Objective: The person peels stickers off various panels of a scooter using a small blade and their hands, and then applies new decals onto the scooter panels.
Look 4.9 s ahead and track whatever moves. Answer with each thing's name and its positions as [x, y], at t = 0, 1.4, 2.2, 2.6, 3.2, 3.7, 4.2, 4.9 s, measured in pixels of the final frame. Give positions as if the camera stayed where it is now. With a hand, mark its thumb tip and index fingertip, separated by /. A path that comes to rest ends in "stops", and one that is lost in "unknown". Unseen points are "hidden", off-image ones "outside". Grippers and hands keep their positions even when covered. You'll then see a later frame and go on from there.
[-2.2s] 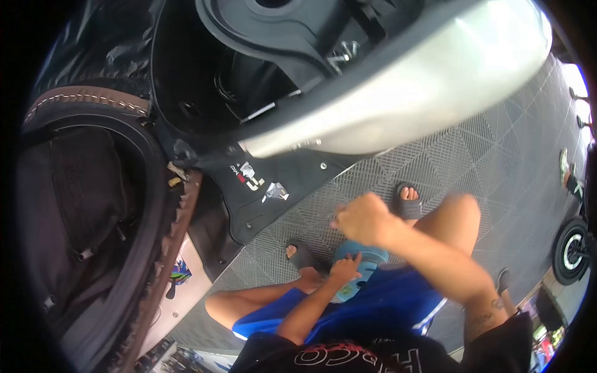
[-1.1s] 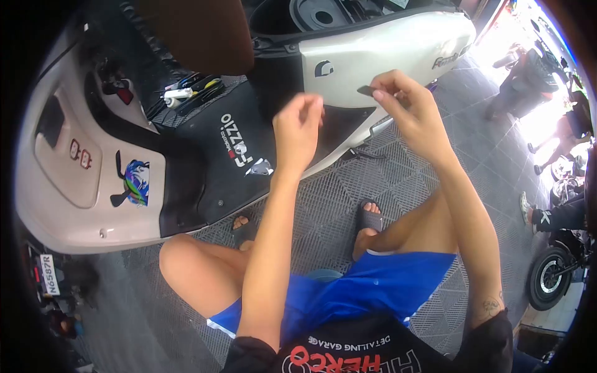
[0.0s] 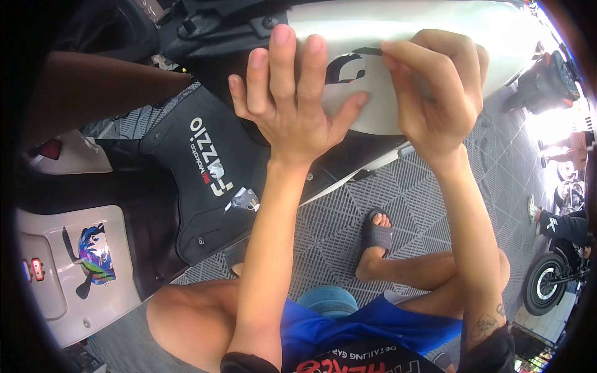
small metal blade: [371, 51] hidden hidden hidden hidden [359, 271] [357, 277] hidden
left hand: [369, 97]/[307, 36] [356, 88]/[338, 39] [305, 91]/[319, 56] [268, 110]/[273, 87] [362, 69]/[345, 74] [352, 78]/[339, 79] [369, 72]/[346, 72] [405, 91]/[389, 86]
right hand: [395, 56]/[388, 42] [392, 84]/[404, 68] [455, 183]/[455, 191] [417, 259]/[408, 243] [394, 273]/[400, 283] [399, 260]/[408, 269] [396, 271]/[401, 276] [441, 291]/[443, 284]

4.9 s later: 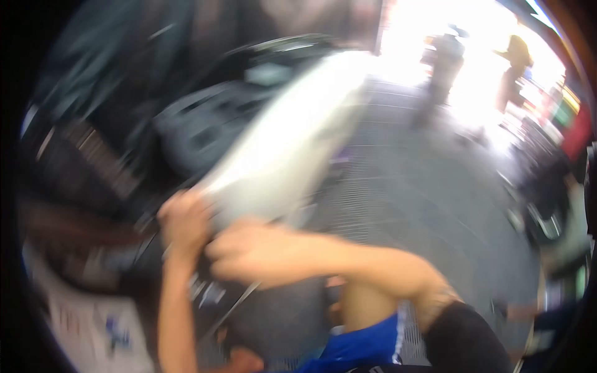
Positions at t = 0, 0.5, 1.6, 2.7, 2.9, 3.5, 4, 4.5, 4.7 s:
small metal blade: hidden hidden hidden [350, 222] [363, 213] [323, 290] [286, 348] hidden hidden
left hand: [206, 207]/[203, 207] [176, 218]/[176, 206] [174, 212]/[171, 206] [176, 220]/[176, 213] [177, 218]/[177, 211] [171, 220]/[168, 208] [184, 226]/[186, 214] [183, 227]/[184, 213] [186, 220]/[185, 211]
right hand: [246, 280]/[235, 274] [235, 252]/[237, 251] [315, 217]/[315, 217] [354, 223]/[354, 222] [370, 214]/[370, 213] outside [295, 347]/[294, 340] [286, 352]/[287, 350] [284, 344]/[286, 344]

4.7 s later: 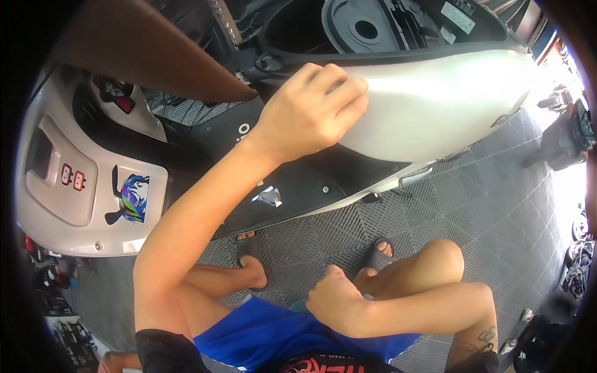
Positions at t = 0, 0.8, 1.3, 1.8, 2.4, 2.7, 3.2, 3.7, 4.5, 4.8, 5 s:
small black-and-white sticker: [358, 112] [358, 112] [358, 112] [358, 112] [358, 112] [358, 112] [359, 113] [353, 109] [348, 113] [343, 113] [342, 114]
left hand: [343, 110]/[354, 99] [346, 106]/[357, 101] [349, 106]/[355, 101] [340, 109]/[354, 100] [348, 108]/[358, 97] [344, 111]/[364, 104] [343, 108]/[356, 104] [355, 124]/[339, 130] [352, 111]/[346, 134] [344, 114]/[338, 138] [342, 116]/[336, 139]
right hand: [336, 307]/[339, 308] [350, 326]/[349, 323] [342, 319]/[342, 318] [340, 316]/[343, 316] [339, 311]/[338, 309] [348, 318]/[350, 317] [340, 314]/[344, 316] [358, 321]/[366, 323] [352, 311]/[356, 312] stops

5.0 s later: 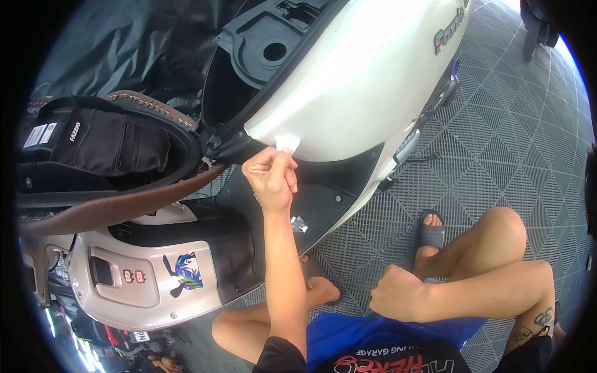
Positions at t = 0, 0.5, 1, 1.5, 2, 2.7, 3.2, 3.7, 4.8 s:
small metal blade: hidden hidden hidden hidden hidden [213, 240] [207, 231] [243, 267] [199, 248]
small black-and-white sticker: [287, 144] [271, 190] [257, 233] [315, 207] stops
right hand: [393, 305]/[396, 305] [390, 306]/[392, 305] [393, 304]/[397, 303] [383, 302]/[387, 298] [341, 321]/[355, 306] [207, 226]/[206, 231] [202, 223]/[202, 226] [244, 259]/[243, 259] [202, 249]/[203, 245]

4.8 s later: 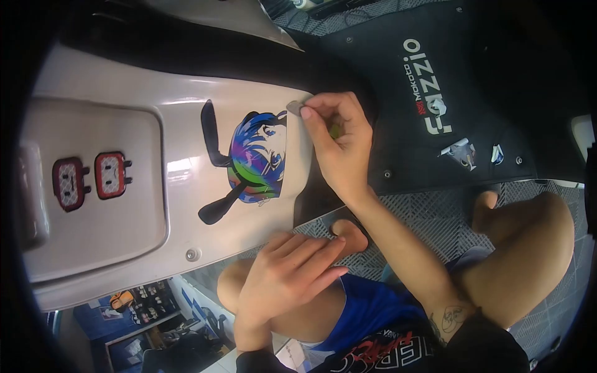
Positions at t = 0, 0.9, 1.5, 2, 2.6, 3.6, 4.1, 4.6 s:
small metal blade: [298, 109] [297, 111] [296, 113] [310, 108] [338, 130] [321, 113] [313, 120] [317, 123]
left hand: [341, 271]/[340, 242] [345, 270]/[345, 240] [348, 271]/[349, 240] [346, 289]/[346, 256] [313, 321]/[307, 294] [316, 317]/[310, 292] [315, 310]/[309, 283] [321, 312]/[317, 284]
right hand: [305, 113]/[310, 106] [304, 115]/[308, 109] [304, 118]/[306, 113] [300, 125]/[304, 106] [288, 128]/[289, 115] [278, 119]/[283, 117] [280, 125]/[286, 126] [272, 126]/[277, 113]

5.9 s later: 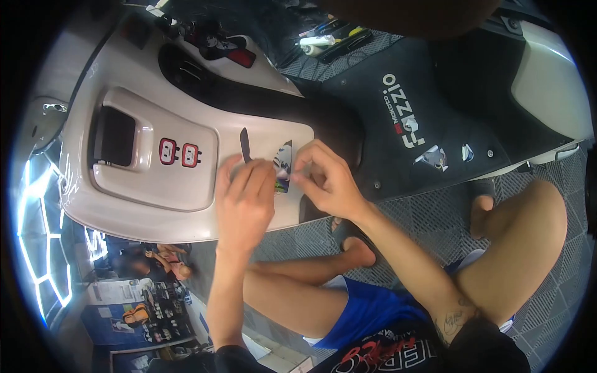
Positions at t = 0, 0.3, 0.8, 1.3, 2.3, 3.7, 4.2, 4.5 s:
small metal blade: [316, 175] [308, 201] [352, 151] [340, 145] [317, 135] [295, 145] [291, 144] [291, 141]
colorful bunny-eared anime sticker piece: [278, 169] [266, 203] [259, 231] [168, 338] [383, 142] stops
left hand: [268, 179]/[272, 172] [267, 219]/[268, 212] [256, 254]/[257, 247] [172, 325]/[166, 311] [334, 236]/[329, 214] [307, 257]/[307, 240] [302, 265]/[302, 249] [301, 269]/[299, 254]
right hand: [295, 180]/[296, 167] [290, 210]/[279, 177] [331, 156]/[337, 141] [350, 142]/[332, 147] [320, 138]/[319, 131] [301, 147]/[302, 139] [295, 155]/[292, 142] [293, 140]/[295, 138]

